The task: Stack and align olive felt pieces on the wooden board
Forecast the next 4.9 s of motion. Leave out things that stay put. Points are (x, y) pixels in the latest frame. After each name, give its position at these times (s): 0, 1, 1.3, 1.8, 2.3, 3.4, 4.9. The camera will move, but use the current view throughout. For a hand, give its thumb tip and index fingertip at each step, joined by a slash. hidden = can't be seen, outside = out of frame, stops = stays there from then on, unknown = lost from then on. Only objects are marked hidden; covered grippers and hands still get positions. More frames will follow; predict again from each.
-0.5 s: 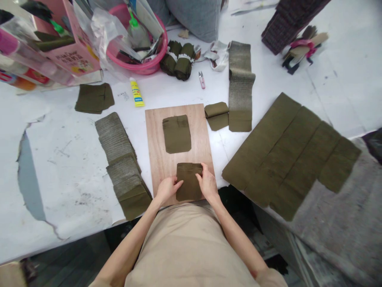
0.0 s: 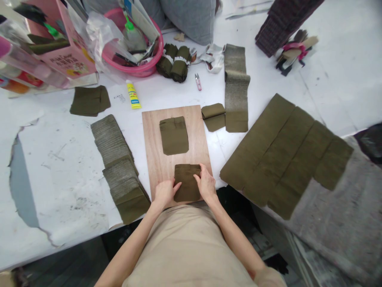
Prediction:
left hand: (180, 183)/(174, 186) (179, 182)/(174, 174) (180, 176)/(182, 167) (181, 177)/(182, 173) (181, 176)/(177, 179) (180, 178)/(176, 179) (181, 178)/(176, 173)
right hand: (197, 175)/(200, 164) (197, 174)/(196, 170) (197, 175)/(195, 175) (197, 175)/(195, 172) (196, 174)/(197, 171) (196, 174)/(197, 168) (191, 171)/(192, 169)

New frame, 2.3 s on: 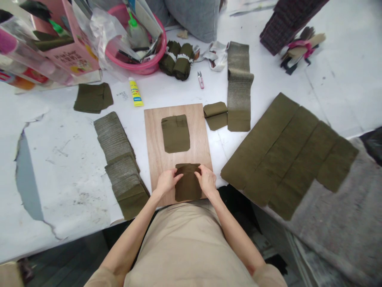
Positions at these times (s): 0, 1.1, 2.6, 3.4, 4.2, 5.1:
left hand: (182, 174)/(178, 177) (181, 176)/(176, 177) (181, 176)/(177, 171) (182, 176)/(181, 176) (183, 184)/(182, 187) (182, 184)/(181, 188)

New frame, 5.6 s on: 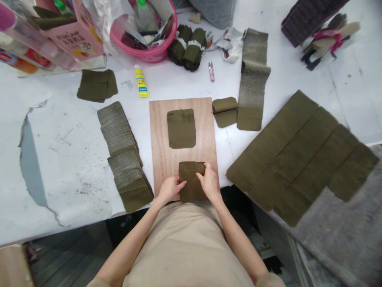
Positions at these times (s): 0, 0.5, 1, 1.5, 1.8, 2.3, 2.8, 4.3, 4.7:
left hand: (185, 182)/(182, 186) (185, 182)/(177, 186) (182, 180)/(177, 184) (183, 179)/(177, 184) (182, 177)/(177, 184) (182, 163)/(178, 167) (183, 164)/(178, 169) (192, 178)/(188, 163) (188, 174)/(186, 166)

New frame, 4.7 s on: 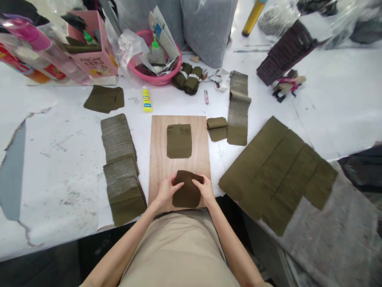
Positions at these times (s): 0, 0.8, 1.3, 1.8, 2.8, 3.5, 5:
olive felt square: (187, 189) (223, 184) (316, 211) (320, 205) (317, 203) (317, 205) (320, 204)
right hand: (193, 179)/(195, 179) (232, 196)/(233, 191) (332, 218)/(320, 219) (331, 212)/(325, 214) (329, 209)/(323, 212) (331, 209)/(324, 213) (327, 206)/(333, 199)

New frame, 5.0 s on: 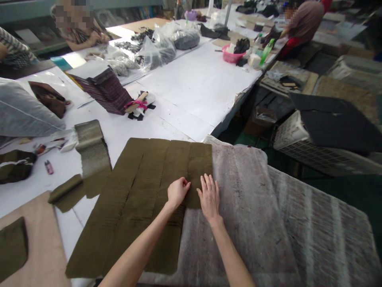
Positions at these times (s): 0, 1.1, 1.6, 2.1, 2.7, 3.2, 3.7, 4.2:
olive felt square: (12, 248) (12, 248) (12, 248) (12, 248) (12, 248) (14, 245) (2, 253) outside

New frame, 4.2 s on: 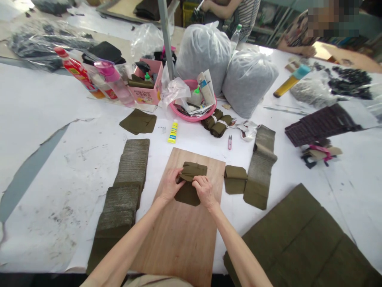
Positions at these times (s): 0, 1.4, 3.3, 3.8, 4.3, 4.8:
olive felt square: (188, 189) (186, 198) hidden hidden (190, 197) (190, 200)
thin olive felt square: (195, 169) (189, 175) (140, 118) (144, 122) stops
left hand: (183, 180)/(184, 172) (173, 194)/(178, 193) unknown
right hand: (195, 183)/(192, 186) (188, 168)/(187, 169) (140, 110)/(144, 110) (151, 117)/(150, 116) (164, 142)/(163, 140) (200, 204)/(197, 193)

